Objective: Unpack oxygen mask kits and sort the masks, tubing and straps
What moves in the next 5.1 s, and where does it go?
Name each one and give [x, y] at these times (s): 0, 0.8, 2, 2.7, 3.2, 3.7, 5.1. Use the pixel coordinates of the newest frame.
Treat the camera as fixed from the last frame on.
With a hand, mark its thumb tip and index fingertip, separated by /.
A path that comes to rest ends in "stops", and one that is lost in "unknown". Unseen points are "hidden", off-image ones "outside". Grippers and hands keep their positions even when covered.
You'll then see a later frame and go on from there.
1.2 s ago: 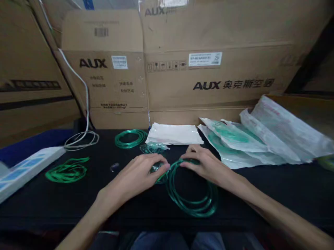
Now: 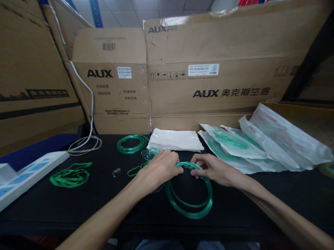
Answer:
coiled green oxygen tubing: [189, 190] [199, 192] [132, 130] [130, 142] stops
clear oxygen mask: [158, 187] [158, 187] [158, 187] [158, 187] [149, 184] [160, 184] [185, 136]
green elastic strap: [136, 170] [136, 170] [136, 170] [136, 170] [148, 179] [144, 176] [163, 162]
left hand: [179, 169]/[177, 166] [189, 170]/[189, 168] [126, 129]/[123, 136] [122, 135]/[118, 136] [149, 182]/[150, 174] [166, 153]/[167, 157] [150, 170]/[149, 177]
right hand: [190, 173]/[192, 170] [190, 168]/[193, 169] [209, 133]/[204, 143] [198, 144]/[197, 156] [154, 183]/[150, 175] [165, 191]/[163, 176] [191, 138]/[188, 135]

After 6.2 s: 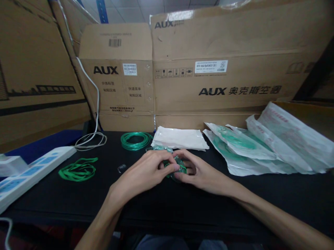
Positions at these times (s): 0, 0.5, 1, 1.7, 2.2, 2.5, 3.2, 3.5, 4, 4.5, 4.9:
clear oxygen mask: [178, 167] [182, 167] [182, 168] [184, 167] [186, 167] [187, 166] [192, 155] [192, 156] [191, 158] [187, 161] [184, 166]
green elastic strap: [169, 170] [157, 189] [169, 178] [165, 180] [170, 177] [170, 183] [165, 180] [131, 151] [82, 167] [79, 169] [79, 169]
left hand: [180, 167]/[177, 170] [178, 167]/[174, 173] [177, 171]/[173, 175] [177, 169]/[171, 173] [177, 171]/[172, 177] [175, 172]/[172, 181] [178, 167]/[175, 170] [136, 136]/[134, 141] [91, 155]/[89, 159] [143, 143]/[139, 149] [180, 158]/[180, 165]
right hand: [174, 177]/[170, 163] [179, 176]/[173, 162] [182, 176]/[176, 164] [183, 175]/[175, 163] [179, 174]/[177, 163] [183, 174]/[178, 162] [189, 160]/[185, 151] [188, 160]/[184, 152] [187, 161]/[182, 153] [182, 167]/[178, 154] [177, 177]/[173, 151]

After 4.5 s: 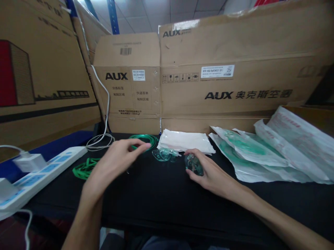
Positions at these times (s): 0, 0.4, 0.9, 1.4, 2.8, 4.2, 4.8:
clear oxygen mask: [193, 164] [191, 168] [187, 160] [188, 157] [190, 169] [194, 169] [196, 171]
small metal nose clip: hidden hidden [184, 156] [183, 153] [188, 160] [191, 155] [190, 160]
left hand: [151, 145]/[147, 150] [187, 160]/[187, 168] [185, 152]/[188, 162] [185, 153]/[187, 160] [187, 160]/[188, 158] [191, 159]/[191, 167] [193, 161]/[191, 164]
right hand: [189, 170]/[184, 156] [183, 180]/[180, 153] [187, 161]/[182, 153] [189, 157]/[184, 150] [187, 163]/[179, 155] [190, 159]/[181, 154] [189, 158]/[179, 157]

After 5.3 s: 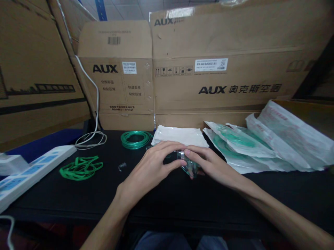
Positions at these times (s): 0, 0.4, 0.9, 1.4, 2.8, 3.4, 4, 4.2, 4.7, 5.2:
clear oxygen mask: [189, 164] [189, 161] [188, 159] [187, 157] [188, 156] [189, 154] [187, 158] [185, 158] [183, 161] [183, 161]
small metal nose clip: [182, 155] [181, 155] [177, 155] [177, 153] [175, 154] [175, 152] [175, 152] [155, 140] [124, 167] [124, 167]
left hand: [186, 164]/[189, 149] [183, 162]/[188, 147] [181, 162]/[187, 150] [181, 160]/[185, 150] [176, 160]/[180, 151] [178, 159]/[181, 150] [175, 159]/[177, 150] [157, 146]/[153, 138] [132, 168]/[129, 167] [127, 172]/[130, 157]
right hand: [183, 151]/[174, 155] [183, 158]/[178, 156] [183, 169]/[181, 154] [183, 163]/[177, 152] [184, 167]/[182, 152] [183, 163]/[183, 150] [183, 163]/[184, 157] [183, 163]/[183, 156] [181, 168]/[179, 157] [180, 169]/[179, 158]

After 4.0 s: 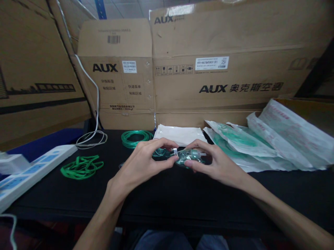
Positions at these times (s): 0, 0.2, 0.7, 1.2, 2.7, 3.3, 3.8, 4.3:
clear oxygen mask: [188, 158] [185, 157] [183, 160] [183, 160] [189, 142] [172, 148] [167, 152] [167, 152]
small metal nose clip: [175, 151] [156, 139] [125, 166] [123, 167] stops
left hand: [176, 158]/[178, 149] [157, 146]/[153, 137] [132, 168]/[129, 166] [128, 171]/[131, 156] [128, 171]/[129, 159] [161, 152]/[164, 146] [162, 156]/[163, 148] [162, 156]/[162, 149]
right hand: [183, 162]/[185, 156] [183, 162]/[184, 155] [181, 167]/[180, 157] [181, 168]/[180, 157] [186, 148]/[187, 138] [179, 157]/[181, 143] [170, 160]/[169, 149] [173, 155]/[170, 150]

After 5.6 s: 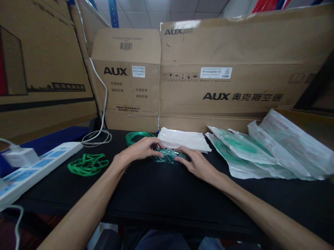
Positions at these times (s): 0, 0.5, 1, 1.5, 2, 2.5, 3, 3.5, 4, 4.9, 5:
packaged oxygen mask kit: [240, 144] [240, 144] [240, 144] [240, 144] [238, 127] [201, 115] [190, 124] [183, 116] [180, 111] [189, 118] [190, 119]
left hand: [166, 157]/[164, 150] [165, 155]/[164, 149] [164, 153]/[163, 147] [168, 143]/[168, 142] [203, 139]/[203, 146] [187, 110]/[194, 117] [171, 125]/[174, 119] [165, 121]/[167, 116] [167, 120]/[166, 118] [175, 125]/[173, 124] [174, 122]/[174, 120]
right hand: [176, 159]/[173, 153] [175, 156]/[171, 151] [176, 156]/[171, 143] [232, 153]/[237, 135] [253, 131]/[240, 127] [214, 125]/[200, 119] [202, 141]/[196, 133] [205, 137]/[198, 141] [203, 134]/[197, 130] [201, 131]/[197, 131] [202, 131]/[198, 131]

